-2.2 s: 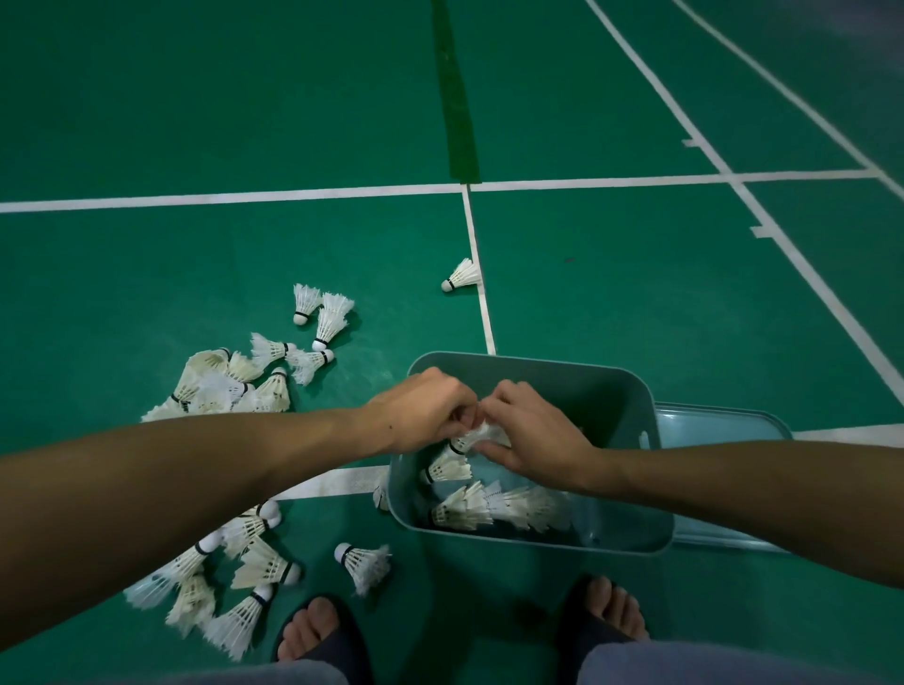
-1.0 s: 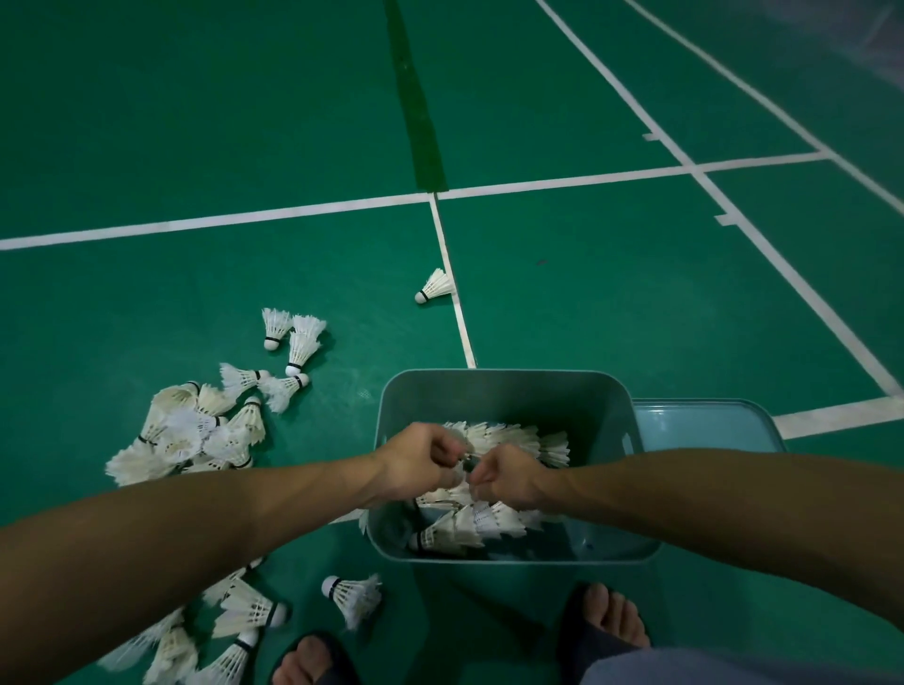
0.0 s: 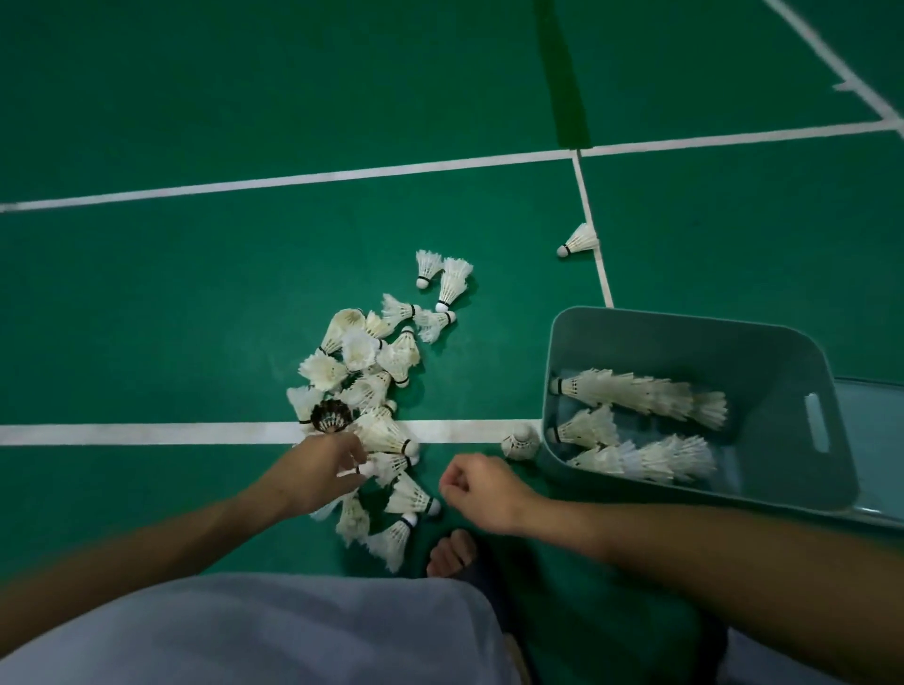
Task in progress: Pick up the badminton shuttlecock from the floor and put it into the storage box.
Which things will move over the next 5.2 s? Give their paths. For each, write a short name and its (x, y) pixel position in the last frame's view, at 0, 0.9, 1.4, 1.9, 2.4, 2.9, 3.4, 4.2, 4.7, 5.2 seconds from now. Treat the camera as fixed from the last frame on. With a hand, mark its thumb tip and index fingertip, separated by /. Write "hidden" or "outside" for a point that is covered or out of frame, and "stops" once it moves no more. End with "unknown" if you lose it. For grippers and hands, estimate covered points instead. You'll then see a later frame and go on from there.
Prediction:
cream feather shuttlecock: (411, 497) (427, 475) (495, 385) (671, 394) (639, 416) (613, 423) (629, 423) stops
white feather shuttlecock: (384, 468) (404, 452) (441, 353) (563, 349) (593, 327) (593, 320) (600, 251) (619, 319) (628, 326) (624, 332)
white feather shuttlecock: hidden hidden (401, 410) (514, 384) (551, 367) (567, 369) (601, 319) (597, 376) (601, 384) (596, 389)
bluish-white shuttlecock: hidden hidden (409, 446) (516, 413) (573, 395) (603, 402) (681, 335) (681, 412) (691, 423) (656, 424)
left hand: (364, 478)/(360, 464) (408, 461)/(392, 445) (443, 373)/(438, 339) (563, 356)/(563, 336) (592, 328)/(586, 322) (596, 325)/(585, 314) (608, 264)/(586, 250) (620, 330)/(608, 308) (628, 339)/(617, 315) (624, 345)/(614, 322)
right hand: (447, 484)/(447, 490) (421, 492)/(432, 442) (497, 408)/(516, 397) (670, 389)/(696, 410) (647, 423)/(660, 430) (626, 434)/(639, 441) (653, 336)/(649, 353) (693, 414)/(700, 433) (696, 428)/(704, 438) (658, 429)/(657, 433)

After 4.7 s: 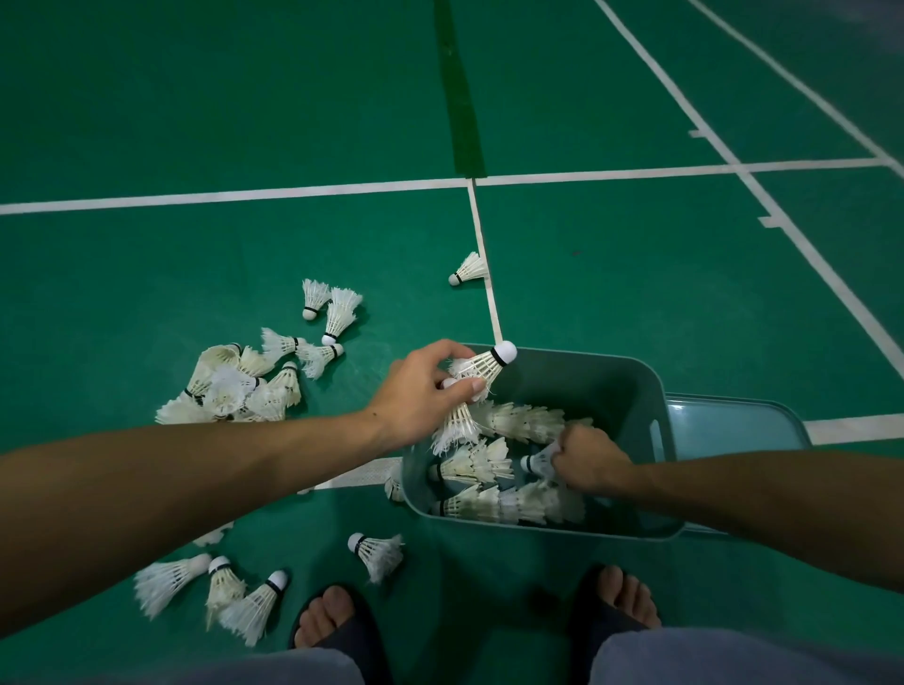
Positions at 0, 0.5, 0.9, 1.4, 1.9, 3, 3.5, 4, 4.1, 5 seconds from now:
white feather shuttlecock: (482, 367) (478, 373) (481, 380) (503, 389) (556, 424) (526, 461) (529, 462) (529, 462) (529, 462) hidden
white feather shuttlecock: (456, 428) (452, 434) (446, 438) (457, 445) (458, 439) (482, 426) (492, 421) (571, 448) (565, 451) (546, 464)
bluish-white shuttlecock: (542, 462) (517, 462) (517, 462) (517, 462) (517, 462) hidden hidden hidden hidden hidden
left hand: (479, 381)/(472, 356) (476, 387)/(470, 363) (475, 396)/(472, 369) (492, 403)/(503, 372) (494, 397)/(473, 388) (476, 420)/(467, 415) (484, 433)/(471, 412) (503, 464)/(480, 443) (507, 468)/(486, 432) (505, 418)/(502, 410)
right hand: (562, 459)/(568, 469) (533, 460)/(530, 465) (533, 448)/(534, 450) (517, 394)/(502, 395) (568, 412)/(574, 425) (538, 469)/(538, 469) (505, 404)/(509, 425) (587, 445)/(595, 453) (584, 448)/(589, 454) (553, 437)/(559, 446)

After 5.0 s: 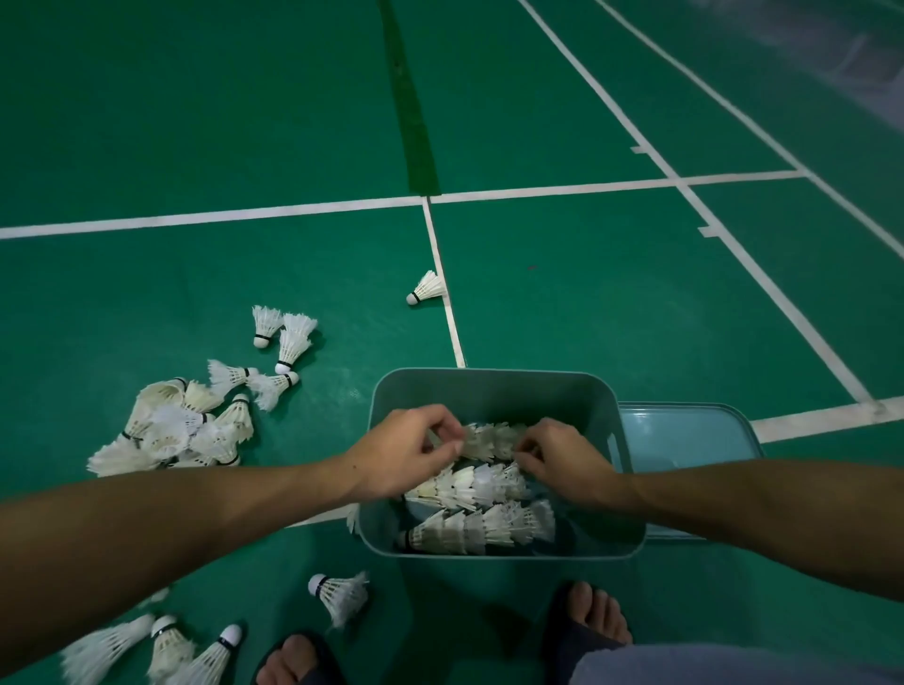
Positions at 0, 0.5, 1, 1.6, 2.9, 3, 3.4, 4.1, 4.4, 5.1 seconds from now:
white feather shuttlecock: (339, 595) (339, 595) (318, 591) (311, 589) (545, 471) (541, 474) (528, 483) hidden hidden hidden
white feather shuttlecock: (208, 661) (208, 661) (208, 661) (220, 650) (459, 447) (461, 457) (453, 457) (463, 434) (456, 436) (441, 492)
cream feather shuttlecock: (169, 648) (169, 648) (166, 659) hidden hidden hidden hidden (438, 425) (432, 410) (412, 382)
left hand: (463, 444)/(461, 436) (232, 530)/(230, 532) outside/(195, 627) (231, 651)/(217, 626) (464, 470)/(454, 446) (462, 478)/(452, 453) (454, 479)/(446, 455) (463, 445)/(454, 425) (469, 429)/(456, 407) (429, 387)/(417, 361)
right hand: (516, 457)/(522, 466) (289, 516)/(294, 514) (307, 617)/(305, 583) (312, 608)/(314, 582) (563, 460)/(547, 457) (561, 463)/(541, 459) (550, 481)/(529, 466) (494, 454)/(487, 461) (470, 453)/(469, 459) (453, 500)/(459, 493)

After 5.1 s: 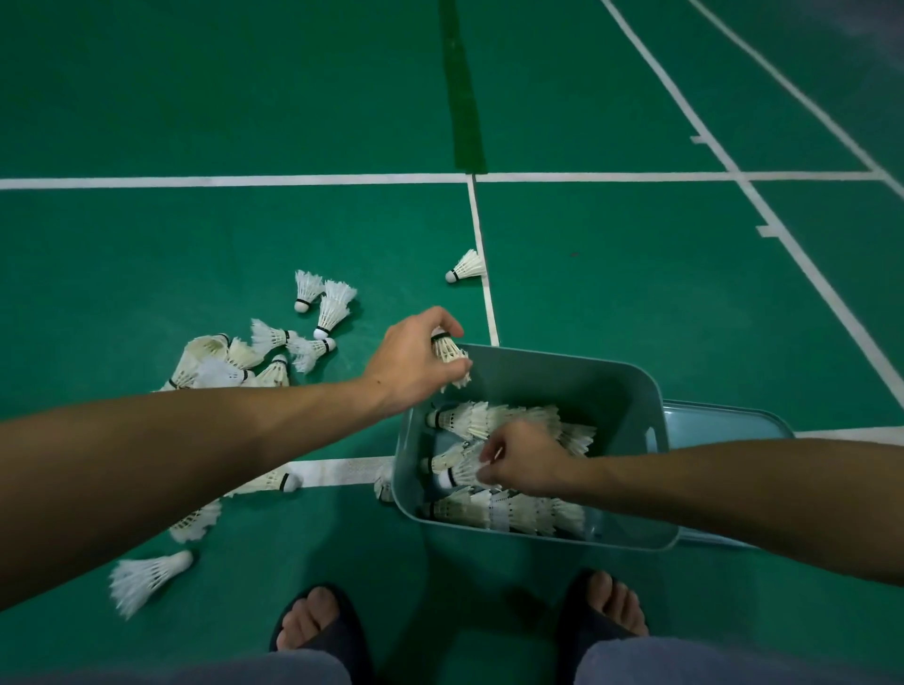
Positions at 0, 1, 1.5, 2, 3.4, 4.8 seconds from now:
white feather shuttlecock: (470, 468) (447, 488) (447, 488) hidden hidden hidden
cream feather shuttlecock: (451, 356) (449, 387) (466, 433) (467, 473) hidden hidden
white feather shuttlecock: (147, 579) (147, 579) (147, 579) (147, 579) (147, 579) (241, 472)
cream feather shuttlecock: (195, 521) (195, 521) (195, 521) (195, 521) (195, 521) (299, 420)
cream feather shuttlecock: (268, 482) (268, 482) (268, 482) (268, 482) (268, 482) (370, 430)
left hand: (470, 362)/(458, 335) (464, 379)/(445, 374) (469, 407)/(453, 430) (454, 503)/(455, 473) (168, 512)/(144, 513) (285, 421)/(266, 411)
right hand: (481, 476)/(488, 470) (468, 435)/(484, 408) (476, 446)/(488, 442) (475, 488)/(482, 484) (289, 471)/(295, 472) (344, 425)/(356, 408)

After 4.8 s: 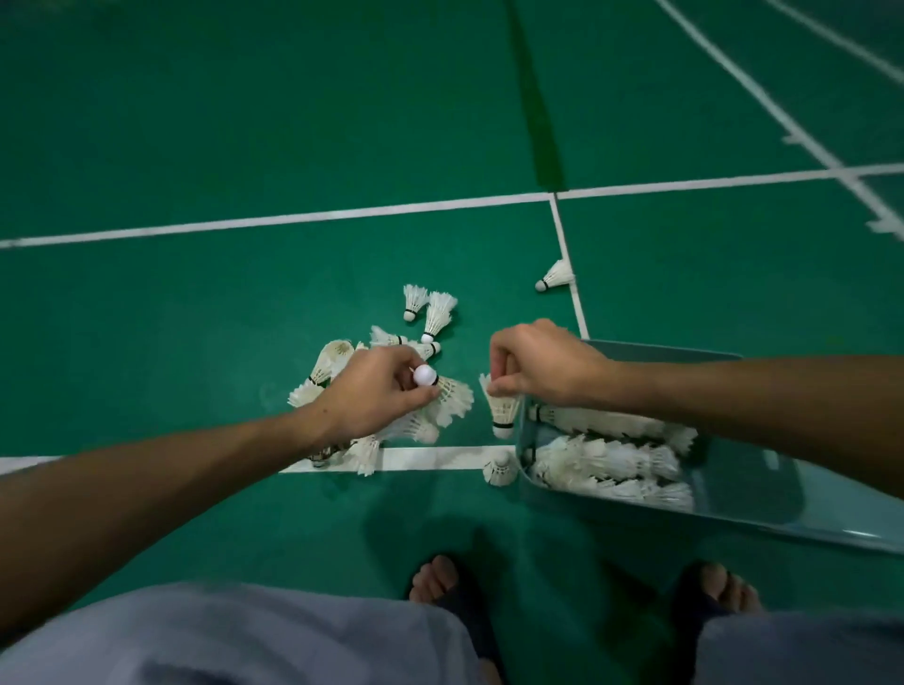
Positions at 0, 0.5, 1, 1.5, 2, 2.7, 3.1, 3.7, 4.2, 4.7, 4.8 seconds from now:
white feather shuttlecock: (412, 428) (555, 419) (549, 397) (554, 410) (567, 409) (580, 393) (577, 409) (639, 413) (659, 451) (644, 457) (647, 458)
cream feather shuttlecock: (445, 394) (587, 395) (572, 370) (584, 393) (601, 382) (625, 466) (610, 474) hidden hidden hidden hidden
cream feather shuttlecock: (501, 404) (622, 445) (579, 460) (591, 457) (580, 469) stops
left hand: (440, 392)/(424, 384) (584, 390)/(569, 375) (569, 365)/(557, 356) (583, 391)/(572, 376) (585, 396)/(582, 379) (571, 401)/(583, 356) (574, 411)/(583, 381) (634, 397)/(637, 382) (605, 472)/(568, 461) (605, 450)/(571, 458) (610, 440)/(582, 448)
right hand: (489, 394)/(498, 381) (628, 436)/(632, 426) (603, 463)/(599, 445) (595, 463)/(607, 448) (618, 382)/(616, 392) (644, 464)/(656, 471) (621, 474)/(624, 469) (624, 420)/(631, 411) (657, 459)/(668, 462) (647, 483)/(658, 474) (655, 483)/(661, 475)

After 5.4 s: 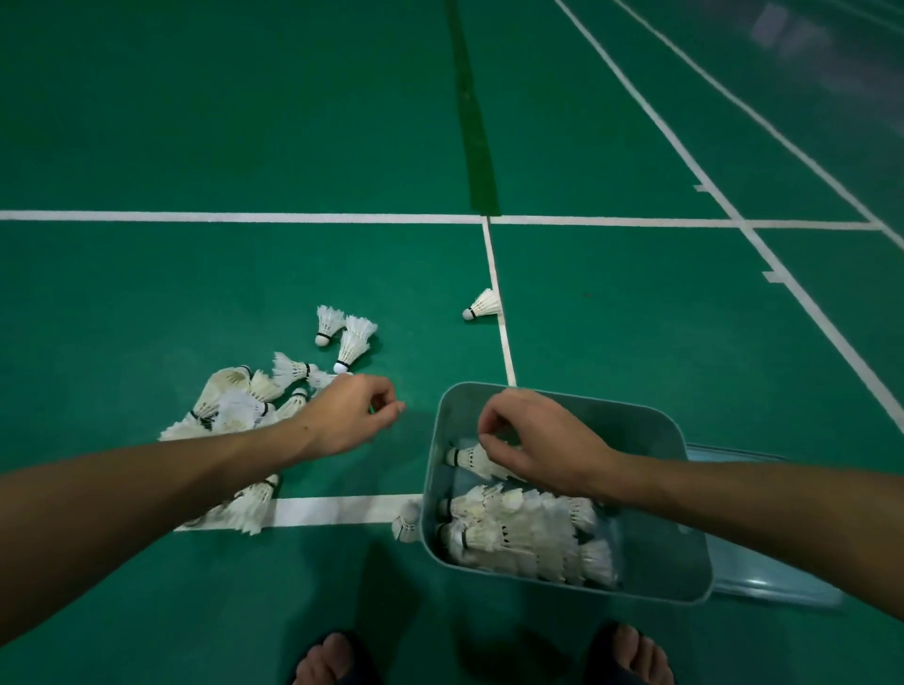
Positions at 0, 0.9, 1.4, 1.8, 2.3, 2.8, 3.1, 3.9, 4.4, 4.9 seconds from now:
white feather shuttlecock: (329, 385) (329, 385) (345, 397) (398, 369) (603, 476) (580, 515) (567, 521) hidden hidden hidden
cream feather shuttlecock: (298, 412) (294, 413) (302, 422) (349, 386) (504, 494) (508, 489) (503, 487) (510, 494) (616, 476) (600, 520)
white feather shuttlecock: hidden hidden (295, 441) (344, 418) (497, 551) (496, 535) (493, 532) (488, 540) (492, 498) (488, 476)
left hand: (403, 404)/(387, 419) (299, 446)/(291, 395) (316, 428)/(316, 409) (367, 397)/(369, 371) (531, 513)/(535, 484) (529, 505)/(534, 478) (524, 499)/(528, 473) (516, 526)/(521, 497) (520, 504)/(511, 466) (500, 495)/(492, 444)
right hand: (482, 434)/(489, 434) (337, 392)/(308, 368) (356, 390)/(352, 386) (395, 376)/(405, 364) (603, 468)/(609, 457) (595, 515)/(599, 514) (579, 521)/(585, 519) (532, 515)/(515, 492) (620, 449)/(627, 454) (611, 521)/(619, 524)

